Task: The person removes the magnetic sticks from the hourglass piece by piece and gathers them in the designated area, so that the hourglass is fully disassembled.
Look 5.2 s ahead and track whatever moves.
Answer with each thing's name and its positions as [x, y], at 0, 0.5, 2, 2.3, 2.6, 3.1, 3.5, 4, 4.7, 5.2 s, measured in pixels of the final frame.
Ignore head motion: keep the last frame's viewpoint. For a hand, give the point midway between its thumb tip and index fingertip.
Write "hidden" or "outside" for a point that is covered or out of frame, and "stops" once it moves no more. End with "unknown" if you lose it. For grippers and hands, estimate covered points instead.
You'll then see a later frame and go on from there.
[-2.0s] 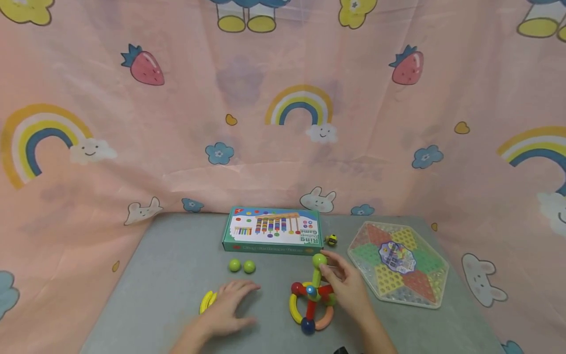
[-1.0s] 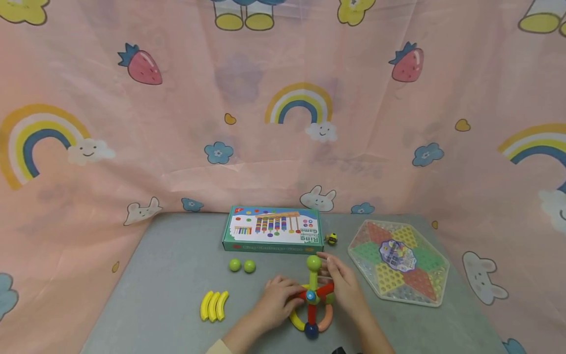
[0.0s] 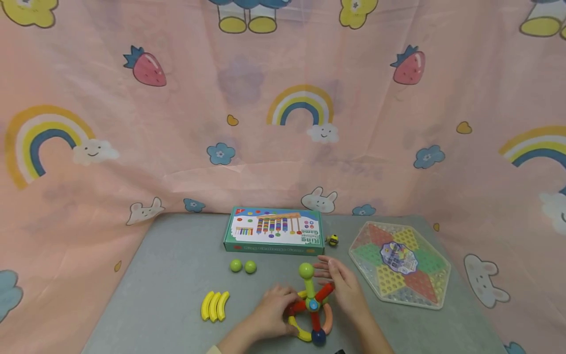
magnetic ring base with colored balls: [310, 316] [309, 311] [314, 304] stops
green magnetic ball: [306, 270] [302, 267] [302, 267] [301, 270] [300, 267] [278, 257] [266, 262] [264, 267] stops
red magnetic stick: [325, 292] [322, 283] [321, 273] stops
blue magnetic stick: [314, 306] [316, 299] [322, 289] stops
green magnetic ball: [312, 304] [312, 298] [316, 290] stops
red magnetic stick: [316, 321] [319, 313] [326, 303] stops
left hand: [310, 315] [311, 315] [315, 269] [316, 274] [315, 268] [290, 257] [279, 263] [276, 266] [286, 263] [314, 303]
right hand: [331, 255] [332, 255] [327, 255] [328, 255] [327, 255] [328, 256] [328, 257] [327, 257] [327, 258] [326, 265]

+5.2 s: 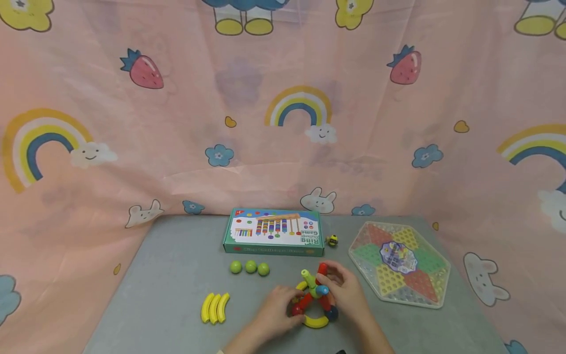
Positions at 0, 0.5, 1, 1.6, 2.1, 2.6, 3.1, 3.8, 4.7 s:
magnetic ring base with colored balls: [314, 305] [313, 304] [307, 305] [302, 307] [301, 308] [303, 312] stops
red magnetic stick: [322, 270] [323, 271] [344, 283] [365, 322] stops
blue magnetic stick: [322, 290] [322, 290] [314, 292] [305, 295] [303, 296] [308, 299] [311, 298] [317, 291] [369, 314]
green magnetic ball: [316, 291] [316, 291] [309, 291] [302, 292] [301, 293] [304, 297] stops
red magnetic stick: [304, 302] [304, 302] [298, 300] [290, 299] [289, 299] [291, 305] stops
red magnetic stick: [325, 304] [325, 304] [318, 304] [308, 310] [306, 310] [311, 315] [315, 314] hidden [315, 307]
left hand: [313, 304] [313, 306] [306, 302] [298, 301] [297, 298] [301, 308] [304, 313] [306, 314] [306, 297]
right hand: [325, 265] [329, 268] [350, 275] [370, 318] [374, 308] [358, 287] [316, 291] [318, 291] [375, 301]

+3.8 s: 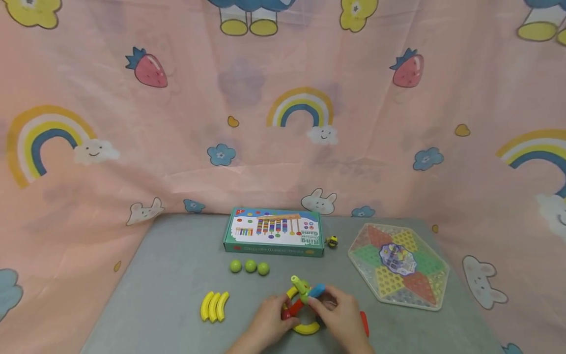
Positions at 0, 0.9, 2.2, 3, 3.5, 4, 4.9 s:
blue magnetic stick: [317, 291] [368, 314] [371, 326] stops
light green magnetic stick: [299, 284] [299, 283] [298, 283] [292, 284] [288, 293] [298, 298] [312, 301]
red magnetic stick: hidden [315, 307] [314, 308] [310, 304] [306, 294] [302, 294] [295, 293]
red magnetic stick: hidden hidden hidden hidden hidden [286, 300] [298, 312]
left hand: [305, 314] [306, 297] [313, 295] [307, 297] [307, 299] [306, 302] [308, 313]
right hand: [317, 292] [374, 302] [377, 310] [382, 309] [371, 299] [347, 297] [314, 297]

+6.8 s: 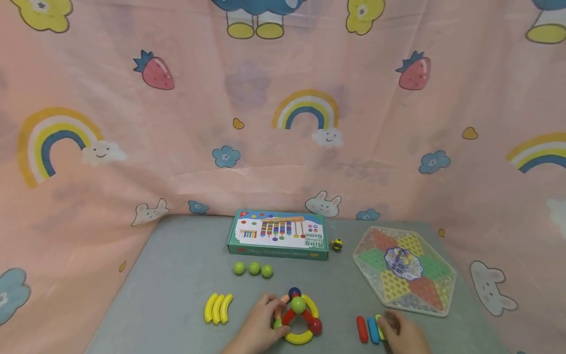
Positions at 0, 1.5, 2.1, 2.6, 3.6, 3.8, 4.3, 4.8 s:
green magnetic ball: [298, 305] [299, 307] [299, 305] [308, 287] [283, 270] stops
red magnetic stick: [309, 318] hidden hidden [307, 320] [293, 328] [293, 328] [299, 325] [303, 325]
left hand: [298, 320] [300, 321] [299, 322] [299, 321] [286, 322] [287, 321] [293, 315] [296, 317]
right hand: [385, 311] [300, 307] [300, 307] [309, 285] [289, 268] [293, 265] [309, 280] [315, 298]

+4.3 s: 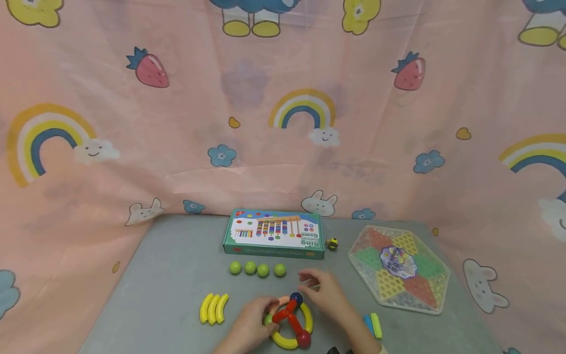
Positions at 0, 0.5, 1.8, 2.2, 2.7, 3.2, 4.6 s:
red magnetic stick: [295, 325] [299, 324] [300, 320] [342, 302] [385, 317] [384, 325] [383, 326]
red magnetic stick: [292, 307] [294, 306] [296, 306] [296, 307] [297, 305] [297, 306] [305, 300]
red magnetic stick: [280, 316] [284, 317] [285, 317] [282, 310] [282, 308] [282, 307] [287, 303]
right hand: [305, 279] [311, 298] [304, 318] [346, 301] [388, 317] [390, 313] [306, 303]

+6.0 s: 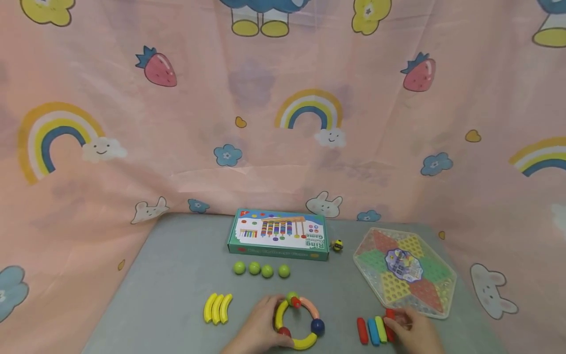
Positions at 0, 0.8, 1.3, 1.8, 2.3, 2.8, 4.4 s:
red magnetic stick: [391, 317] [395, 329] stops
red magnetic stick: [295, 302] [301, 302] [306, 302] [311, 305] [309, 301] [335, 296] [401, 332]
left hand: [299, 318] [291, 313] [293, 311] [296, 310] [297, 311] [293, 308] [297, 332]
right hand: [393, 313] [395, 311] [361, 295] [317, 304] [312, 303] [338, 295] [402, 310]

